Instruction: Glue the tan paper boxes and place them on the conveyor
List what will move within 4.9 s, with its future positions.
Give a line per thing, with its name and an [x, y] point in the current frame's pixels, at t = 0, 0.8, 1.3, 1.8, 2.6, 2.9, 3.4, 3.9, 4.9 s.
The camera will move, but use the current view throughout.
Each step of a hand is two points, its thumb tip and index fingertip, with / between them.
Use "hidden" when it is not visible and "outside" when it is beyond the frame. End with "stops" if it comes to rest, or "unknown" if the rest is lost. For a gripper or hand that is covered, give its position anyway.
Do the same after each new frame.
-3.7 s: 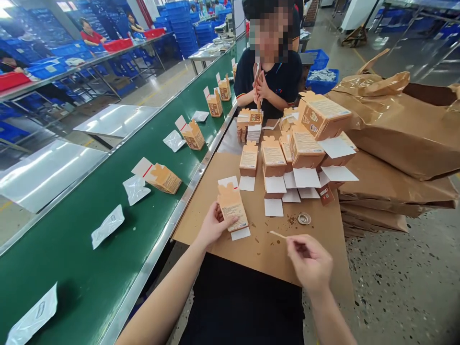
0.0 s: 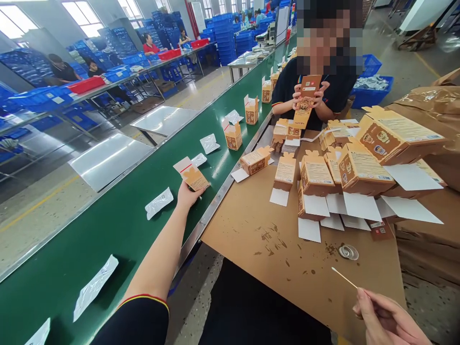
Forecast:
cotton swab: [345, 278] [383, 305] [383, 311] [363, 260] [267, 251] [271, 250] [298, 267] [301, 272] [362, 272]
tan paper box: [194, 178] [245, 168] stops
tan paper box: [255, 160] [255, 160] [252, 167] [233, 192] [254, 218] [254, 222] [261, 236] [196, 215] [216, 176]
tan paper box: hidden hidden hidden hidden hidden hidden [260, 144] [260, 144] [260, 170]
left hand: [204, 189]/[193, 179] [218, 182]/[208, 171] [257, 161]/[247, 158] [234, 197]/[232, 186] [262, 232]/[250, 214] [262, 236]/[249, 215] [264, 247]/[246, 226] [208, 220]/[185, 216] [260, 170]/[253, 170]
right hand: [354, 283]/[358, 294] [400, 319]/[395, 324] [405, 335]/[397, 336] [374, 264]/[365, 269] [270, 252]/[268, 260] [279, 253]/[275, 260] [308, 273]/[302, 278] [313, 281]/[308, 286] [378, 285]/[373, 290]

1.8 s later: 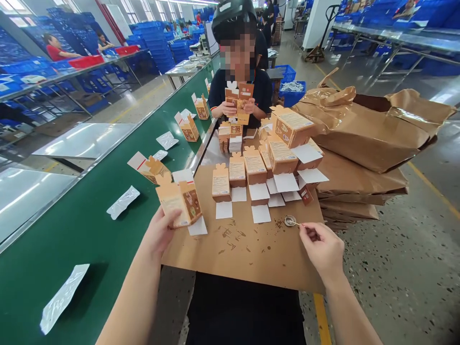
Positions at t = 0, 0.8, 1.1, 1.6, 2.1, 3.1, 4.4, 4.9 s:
cotton swab: [295, 223] [227, 246] [230, 244] [252, 249] [255, 252] [293, 233] [227, 240] [249, 251]
tan paper box: [180, 201] [204, 220] [203, 224] [211, 234] [136, 238] [140, 190] stops
tan paper box: hidden hidden hidden [199, 149] [199, 149] [204, 173] [194, 223] [184, 233]
left hand: [181, 207]/[183, 195] [217, 231]/[207, 218] [218, 234]/[206, 219] [224, 244]/[205, 230] [164, 239]/[133, 244] [208, 173]/[203, 175] [218, 238]/[203, 222] [200, 239]/[181, 234]
right hand: [300, 223]/[299, 230] [229, 246]/[228, 254] [237, 244]/[235, 251] [260, 251]/[257, 257] [263, 255]/[263, 262] [302, 238]/[302, 243] [234, 241]/[231, 249] [260, 254]/[257, 263]

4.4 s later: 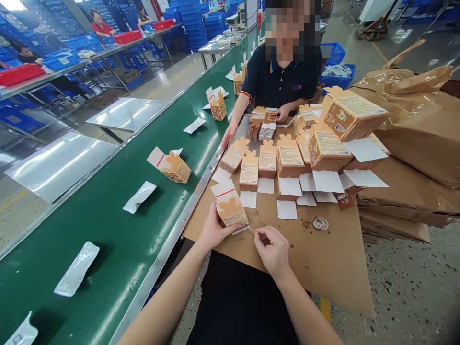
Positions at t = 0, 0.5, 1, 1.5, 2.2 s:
cotton swab: [251, 229] [276, 246] [287, 247] [332, 235] [315, 232]
tan paper box: [231, 208] [218, 215] [155, 198] stops
tan paper box: [234, 154] [234, 154] [234, 154] [234, 160] [247, 214]
left hand: [242, 225]/[227, 206] [222, 223]/[205, 214] [166, 216]/[134, 219] [236, 161]/[228, 161] [254, 223]/[245, 212]
right hand: [258, 232]/[254, 239] [287, 252]/[283, 260] [298, 255]/[296, 261] [344, 244]/[339, 248] [321, 237]/[317, 239]

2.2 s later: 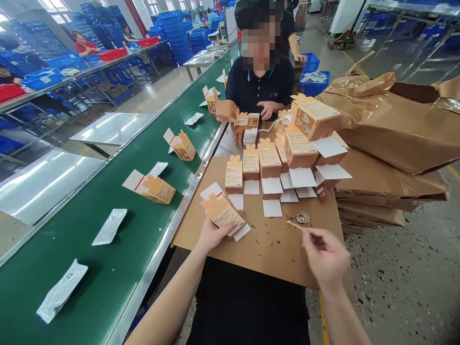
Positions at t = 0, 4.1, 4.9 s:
cotton swab: [295, 225] [325, 252] [260, 236]
tan paper box: [224, 212] [200, 125] [200, 125]
tan paper box: hidden [196, 163] [225, 209]
left hand: [239, 222]/[232, 214] [197, 167]/[193, 168] [233, 222]/[223, 207]
right hand: [300, 229]/[297, 232] [335, 262]/[336, 269] [271, 239]/[267, 245]

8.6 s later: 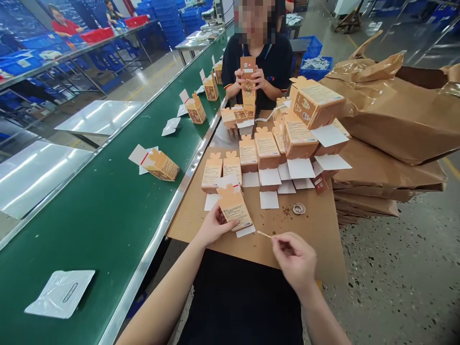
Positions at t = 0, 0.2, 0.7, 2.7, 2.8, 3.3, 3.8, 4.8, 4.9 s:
cotton swab: [265, 235] [250, 236] [274, 241] [300, 232] [300, 231] [308, 211] [308, 213] [275, 243] [278, 246]
tan paper box: [234, 207] [235, 206] [243, 218] [171, 151] stops
tan paper box: hidden hidden [204, 122] [204, 122] [199, 148] [189, 170] [143, 174] [248, 225] [250, 231]
left hand: [239, 221]/[232, 205] [240, 223]/[233, 205] [246, 236]/[236, 213] [193, 149]/[191, 150] [197, 149]/[194, 150] [185, 164]/[181, 166] [153, 177]/[151, 172] [252, 236]/[232, 221] [253, 237]/[232, 224]
right hand: [277, 237]/[272, 243] [255, 237]/[250, 244] [284, 245]/[279, 253] [311, 242]/[311, 248] [311, 241]/[311, 246] [316, 214]/[313, 220] [315, 217]/[311, 222] [284, 246]/[280, 254] [287, 250]/[283, 257]

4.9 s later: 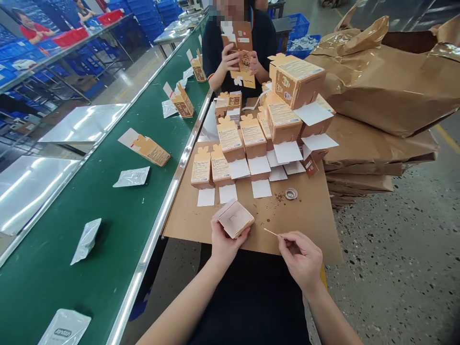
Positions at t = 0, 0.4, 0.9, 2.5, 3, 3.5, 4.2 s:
cotton swab: [271, 232] [266, 240] [266, 235] [300, 204] [293, 194] [226, 226] [251, 229]
tan paper box: [234, 219] [209, 221] [179, 218] [112, 177] stops
tan paper box: [201, 169] [201, 169] [201, 169] [198, 170] [199, 201] [201, 201] [211, 217]
left hand: [247, 226]/[226, 216] [228, 227]/[208, 218] [203, 223]/[180, 219] [196, 173]/[193, 170] [203, 206]/[197, 196] [208, 206]/[197, 198] [223, 224]/[205, 212]
right hand: [280, 235]/[277, 242] [274, 242]/[273, 250] [274, 239]/[274, 246] [309, 207]/[306, 213] [296, 194]/[297, 201] [231, 226]/[227, 235] [261, 231]/[258, 239]

